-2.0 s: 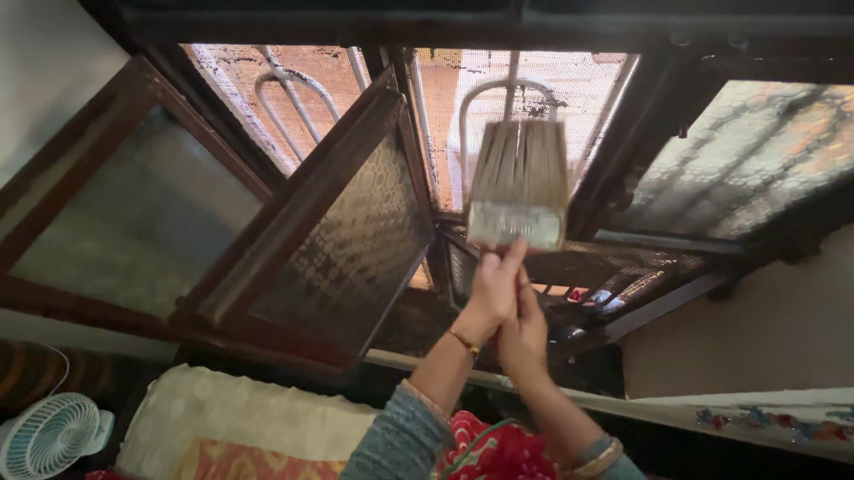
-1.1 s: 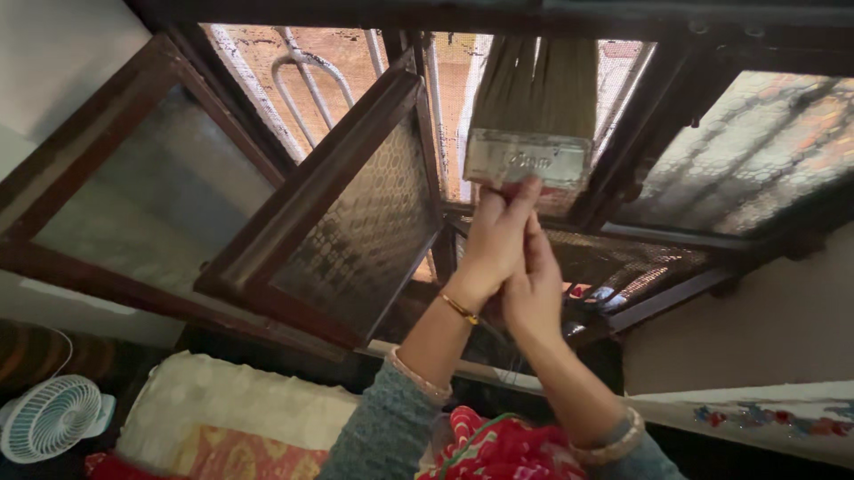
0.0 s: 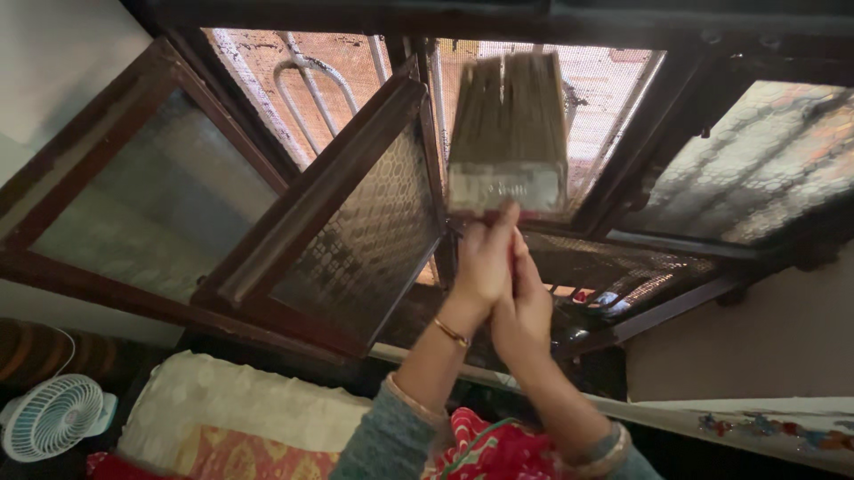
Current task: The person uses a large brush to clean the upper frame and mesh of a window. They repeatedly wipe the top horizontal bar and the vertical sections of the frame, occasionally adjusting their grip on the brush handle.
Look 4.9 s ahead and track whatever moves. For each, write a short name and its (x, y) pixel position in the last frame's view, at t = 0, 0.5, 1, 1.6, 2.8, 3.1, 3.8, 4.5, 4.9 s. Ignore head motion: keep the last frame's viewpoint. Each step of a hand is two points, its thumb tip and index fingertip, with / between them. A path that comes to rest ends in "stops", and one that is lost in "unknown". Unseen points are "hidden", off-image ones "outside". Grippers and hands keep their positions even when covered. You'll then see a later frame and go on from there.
large paintbrush with red handle: (506, 184) (484, 225) (500, 256) (497, 164) (488, 221) (501, 197) (552, 268) (568, 226) (546, 285)
left hand: (511, 209)/(511, 246) (484, 245)/(490, 259) (496, 267)/(507, 297) (490, 188)/(514, 214) (479, 241)/(504, 263) (498, 213)/(516, 240) (555, 285)/(557, 308) (575, 244)/(569, 265) (553, 296)/(548, 308)
right hand: (497, 269)/(511, 230) (491, 286)/(501, 260) (498, 317)/(507, 299) (504, 234)/(519, 199) (497, 295)/(514, 267) (511, 270)/(524, 231) (543, 335)/(549, 315) (547, 300)/(556, 271) (539, 339)/(540, 325)

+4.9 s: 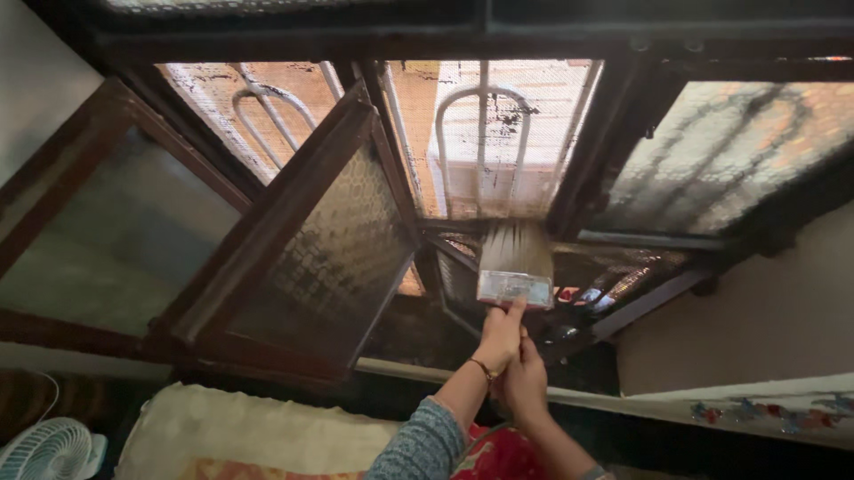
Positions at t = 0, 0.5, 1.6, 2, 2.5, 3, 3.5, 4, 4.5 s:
large paintbrush with red handle: (515, 287) (544, 212) (526, 262) (507, 155) (851, 191) (659, 166) (802, 140) outside outside
left hand: (522, 297)/(519, 309) (556, 239)/(545, 254) (538, 282)/(528, 296) (530, 208)/(533, 210) outside/(853, 237) (693, 207)/(702, 222) (843, 162)/outside outside outside
right hand: (512, 341)/(512, 327) (526, 294)/(541, 258) (513, 337)/(516, 308) (525, 298)/(534, 237) (778, 313)/(770, 275) (719, 328)/(705, 268) (770, 439)/(846, 319) outside outside

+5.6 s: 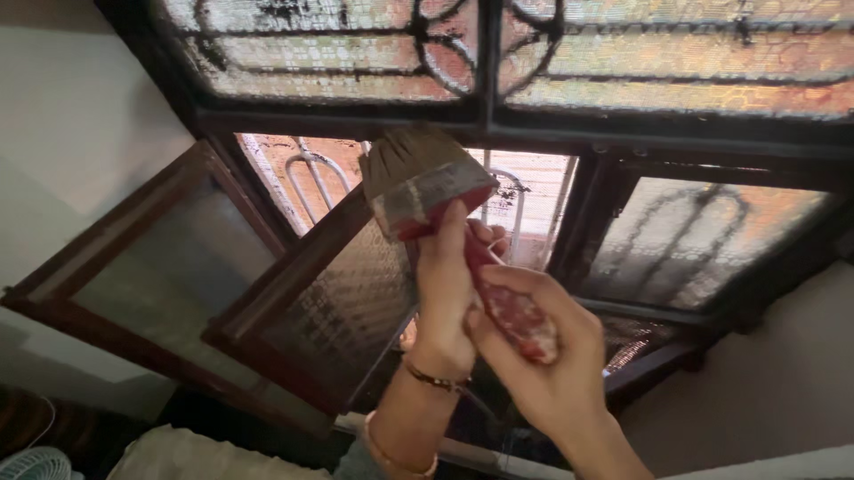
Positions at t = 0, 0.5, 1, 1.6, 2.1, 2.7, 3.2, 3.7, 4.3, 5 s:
large paintbrush with red handle: (434, 197) (559, 259) (489, 247) (418, 227) (299, 354) (403, 183) (291, 374) (297, 305) (301, 293) (334, 275)
wood-framed textured glass window shutter: (340, 304) (340, 304) (340, 304) (340, 304) (340, 304) (340, 304) (340, 304) (340, 304) (340, 304) (358, 284)
left hand: (452, 212)/(472, 217) (572, 280)/(586, 287) (512, 279)/(527, 266) (442, 281)/(423, 242) (337, 393)/(321, 349) (422, 209)/(420, 167) (350, 396)/(314, 343) (378, 371)/(372, 344) (335, 387)/(301, 372) (289, 326)/(186, 285)
right hand: (477, 319)/(491, 273) (567, 392)/(586, 351) (513, 334)/(525, 304) (448, 253)/(439, 234) (338, 420)/(319, 381) (444, 199)/(435, 179) (349, 360)/(327, 350) (398, 344)/(359, 309) (319, 273)/(324, 263) (368, 245)/(379, 228)

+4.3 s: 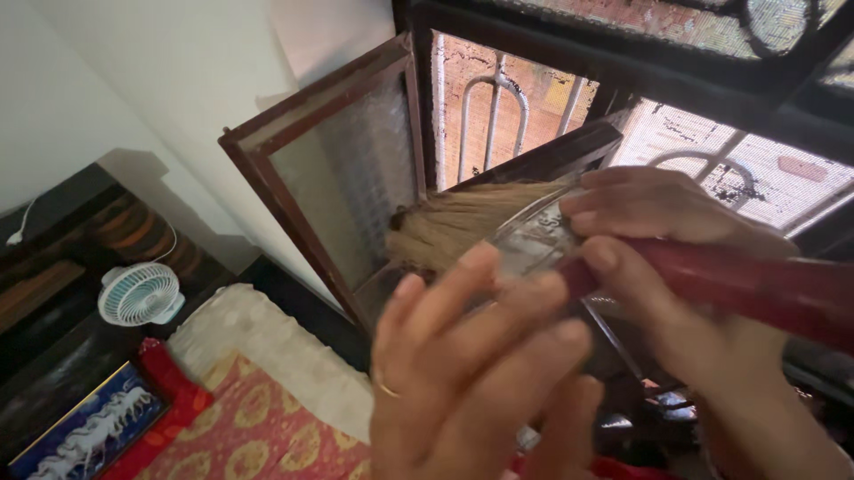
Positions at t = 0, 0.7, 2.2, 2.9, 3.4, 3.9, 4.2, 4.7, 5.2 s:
large paintbrush with red handle: (547, 237) (552, 226) (640, 288) (677, 286) (698, 215) (722, 193) (757, 138) (680, 301) (685, 200)
wood-framed textured glass window shutter: (514, 200) (499, 237) (538, 241) (538, 241) (536, 239) (537, 243) (543, 237) (552, 247) (534, 257)
left hand: (590, 372)/(580, 342) (457, 259)/(384, 178) (489, 286)/(478, 218) (490, 278)/(515, 185) (492, 264)/(503, 189) (501, 320)/(501, 208) (515, 307)/(520, 206) (510, 320)/(532, 210) (462, 299)/(474, 186)
right hand: (590, 223)/(587, 212) (621, 207)/(636, 192) (736, 268)/(729, 273) (737, 162)/(729, 160) (747, 135)/(736, 133) (782, 140)/(770, 139) (808, 134)/(796, 129) (799, 225)/(785, 214) (757, 201)/(729, 192)

